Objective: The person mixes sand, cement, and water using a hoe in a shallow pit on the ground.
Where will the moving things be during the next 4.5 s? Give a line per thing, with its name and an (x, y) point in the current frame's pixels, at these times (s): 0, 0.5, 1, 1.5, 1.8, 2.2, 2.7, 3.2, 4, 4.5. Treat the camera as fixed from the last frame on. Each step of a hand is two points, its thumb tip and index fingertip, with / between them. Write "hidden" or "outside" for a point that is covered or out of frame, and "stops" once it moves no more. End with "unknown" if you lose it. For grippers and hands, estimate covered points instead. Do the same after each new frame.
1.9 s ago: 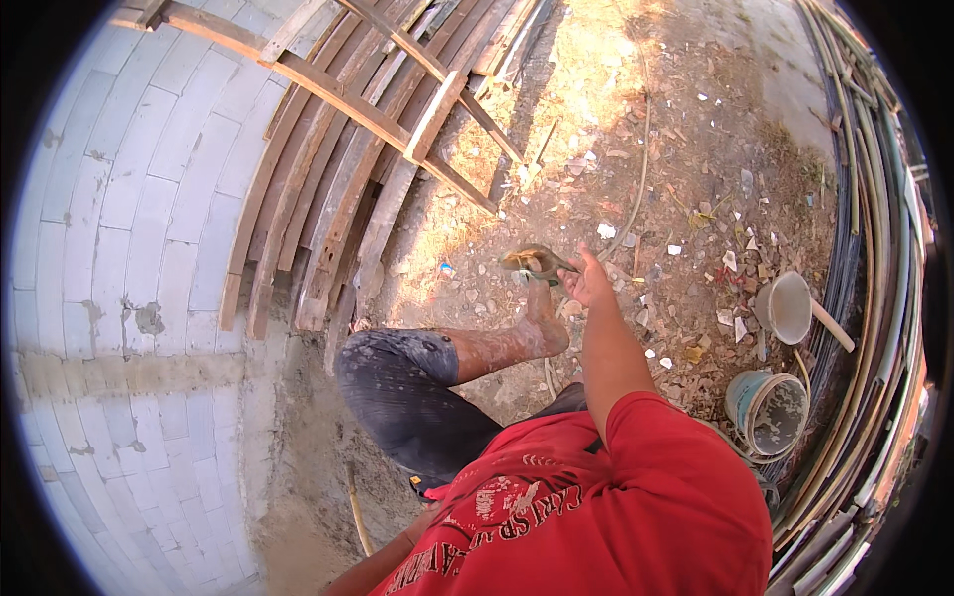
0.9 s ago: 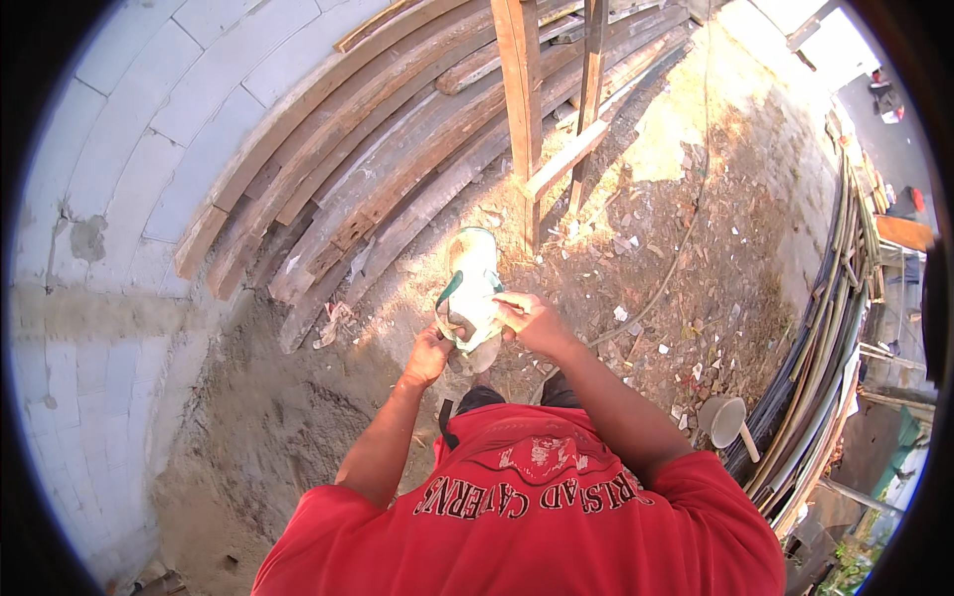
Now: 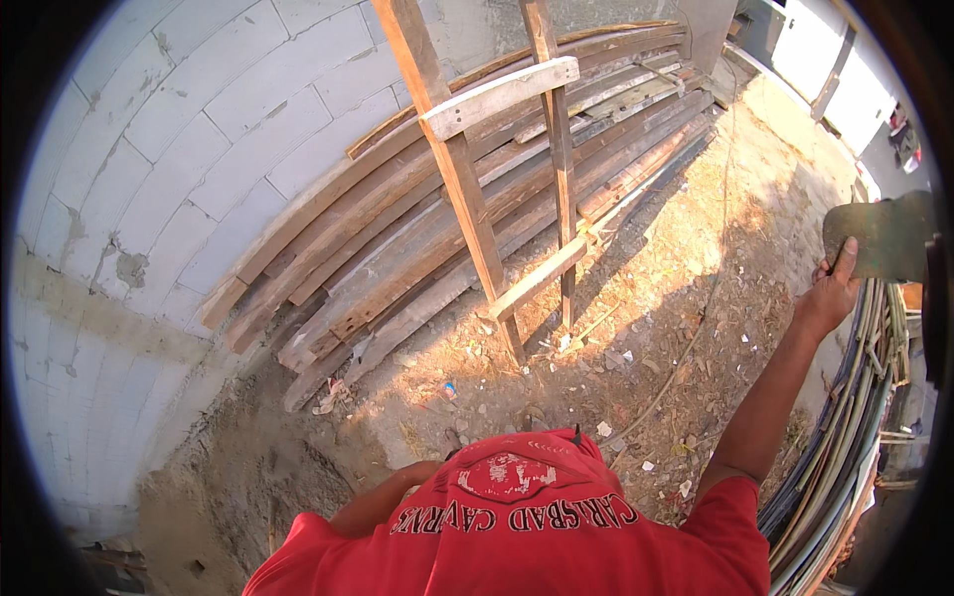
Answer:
flip-flop with green straps: (882, 238) (587, 262) (803, 215) (541, 386) (512, 404) (509, 396) (509, 396) (509, 396) hidden hidden
flip-flop with green straps: (552, 443) (552, 443) (552, 443) (552, 443) (552, 443) (552, 443) (552, 443) hidden hidden (452, 466)
left hand: (450, 470)/(448, 456) (489, 477)/(477, 473) (490, 495)/(482, 495) (497, 541)/(495, 540) (508, 560)/(506, 559) (473, 512)/(473, 512) (471, 473)/(470, 472) (488, 440)/(483, 442) (502, 514)/(501, 516) (463, 517)/(464, 524)
right hand: (842, 244)/(830, 243) (588, 258)/(583, 257) (748, 185)/(745, 195) (552, 398)/(562, 391) (530, 416)/(537, 404) (547, 417)/(563, 419) (621, 422)/(622, 417) (615, 424)/(617, 435) (583, 404)/(586, 399) (525, 363)/(535, 355)

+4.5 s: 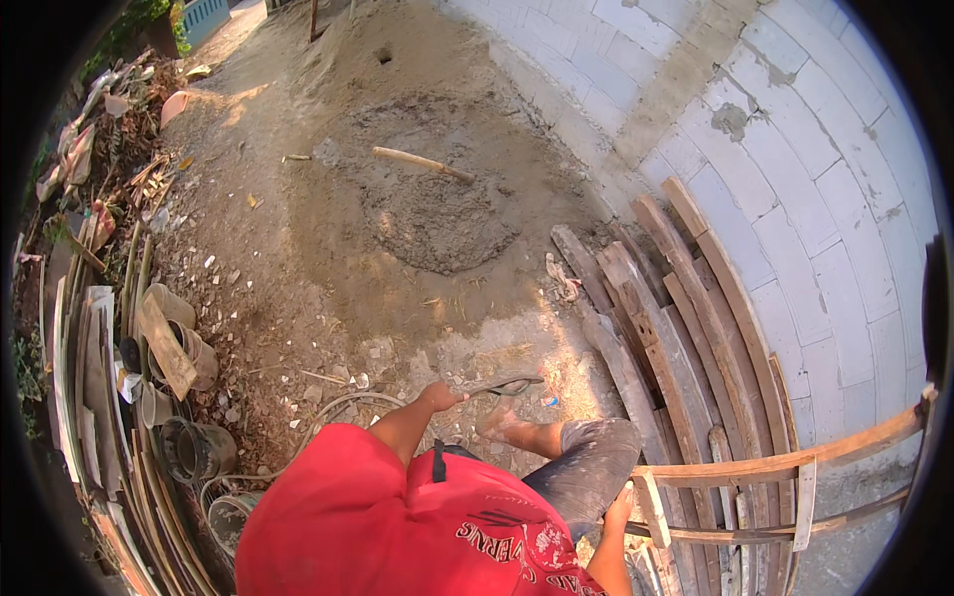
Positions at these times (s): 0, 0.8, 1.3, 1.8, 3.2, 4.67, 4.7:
flip-flop with green straps: (499, 386) (501, 308) (607, 475) hidden (529, 459) hidden hidden
left hand: (467, 402)/(448, 394) (491, 281)/(494, 290) (640, 436)/(640, 448) (503, 510)/(495, 498) (434, 541)/(415, 549) (416, 473)/(415, 472) (427, 475)/(425, 473)
right hand: (618, 486)/(612, 490) (560, 523)/(561, 529) (618, 527)/(608, 526) unknown

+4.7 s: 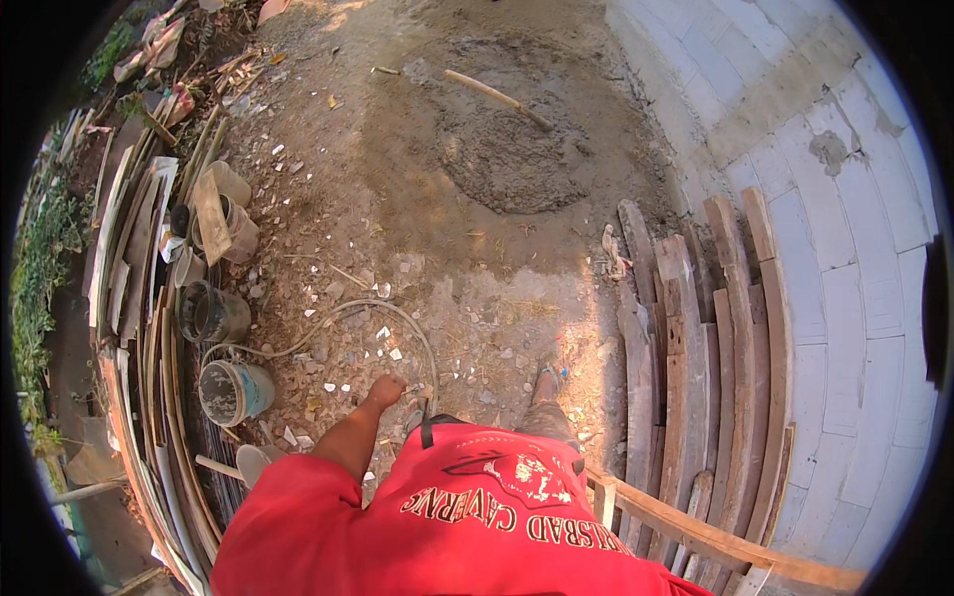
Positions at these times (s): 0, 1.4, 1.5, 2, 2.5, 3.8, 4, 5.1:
left hand: (410, 391)/(410, 389) (359, 177)/(376, 125) (332, 183)/(358, 153) (298, 222)/(298, 229) (269, 219)/(271, 218) (368, 29)/(368, 35) (394, 27)/(393, 32) (413, 23)/(412, 27)
right hand: (556, 491)/(560, 494) (517, 292)/(522, 293) (496, 269)/(503, 275) (371, 112)/(382, 119) (426, 156)/(439, 160) (435, 41)/(437, 49) (434, 95)/(436, 99) (439, 83)/(438, 87)

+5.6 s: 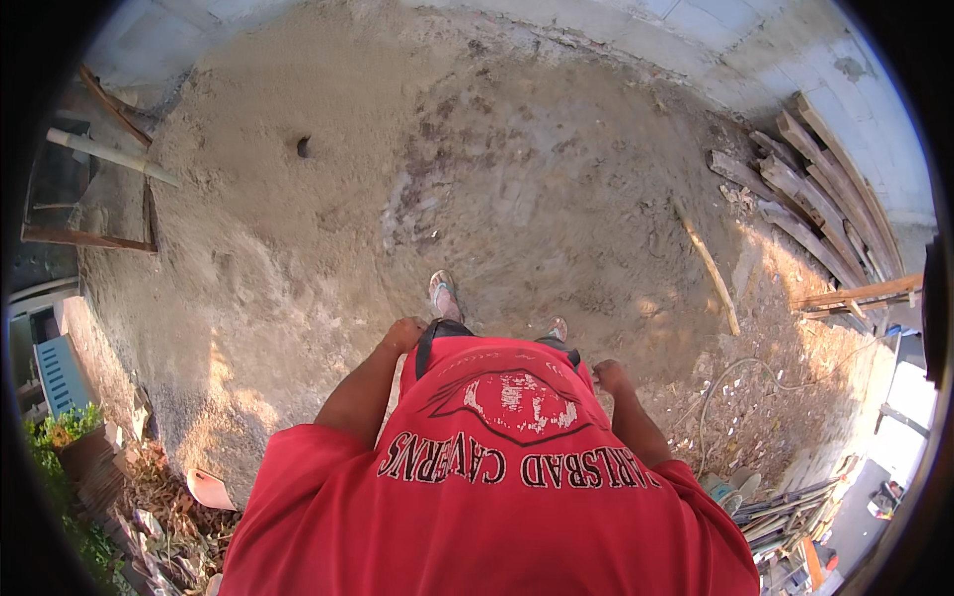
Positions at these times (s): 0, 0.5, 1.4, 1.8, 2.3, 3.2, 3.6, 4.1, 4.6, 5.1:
wooden-handled hoe: (708, 265) (708, 265) (708, 265) (708, 265) (708, 265) (680, 283) (629, 302) (560, 326) (585, 250) (513, 162)
left hand: (423, 328)/(419, 328) (353, 269)/(354, 272) (482, 360)/(454, 363) (440, 393)/(428, 406) (449, 406)/(430, 419) (461, 289)/(441, 293) (350, 281)/(352, 288) (343, 245)/(347, 248) (487, 195)/(489, 203) (499, 207)/(501, 216)
right hand: (584, 369)/(588, 369) (506, 292)/(513, 283) (683, 298)/(696, 290) (664, 291)/(672, 297) (653, 276)/(655, 284) (666, 311)/(669, 325) (586, 349)/(595, 359) (571, 358)/(585, 368) (574, 270)/(580, 278) (506, 179)/(519, 183)

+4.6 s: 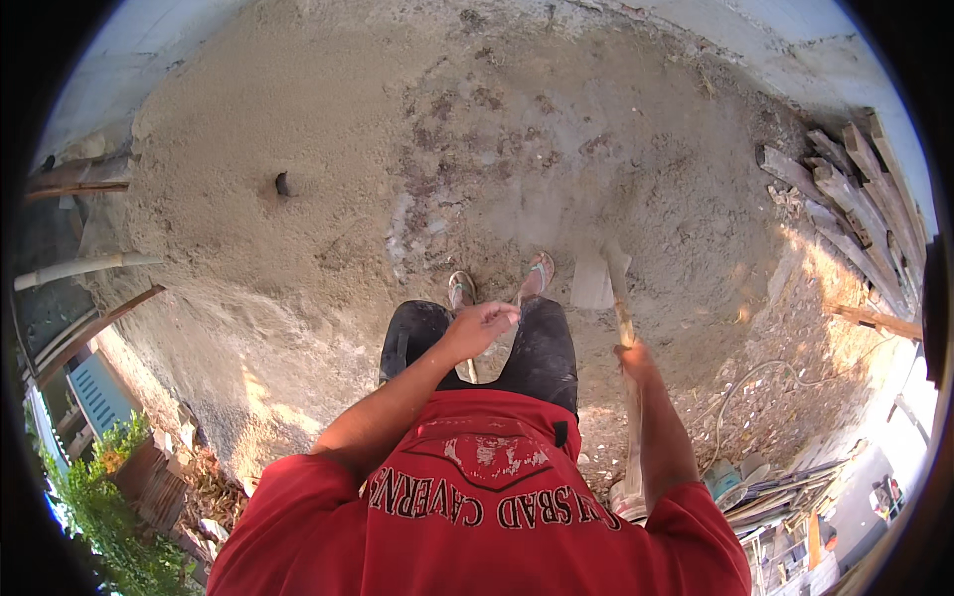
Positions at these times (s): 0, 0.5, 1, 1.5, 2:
wooden-handled hoe: (622, 316) (526, 182) (440, 249) (511, 296) (651, 327)
left hand: (507, 318)/(511, 314) (525, 279)/(527, 289) (441, 354)/(435, 361) (520, 404)/(512, 402) (545, 372)/(548, 354)
right hand: (607, 346)/(613, 351) (533, 207)/(548, 209) (446, 276)/(462, 276) (509, 310)/(510, 318) (636, 327)/(633, 332)

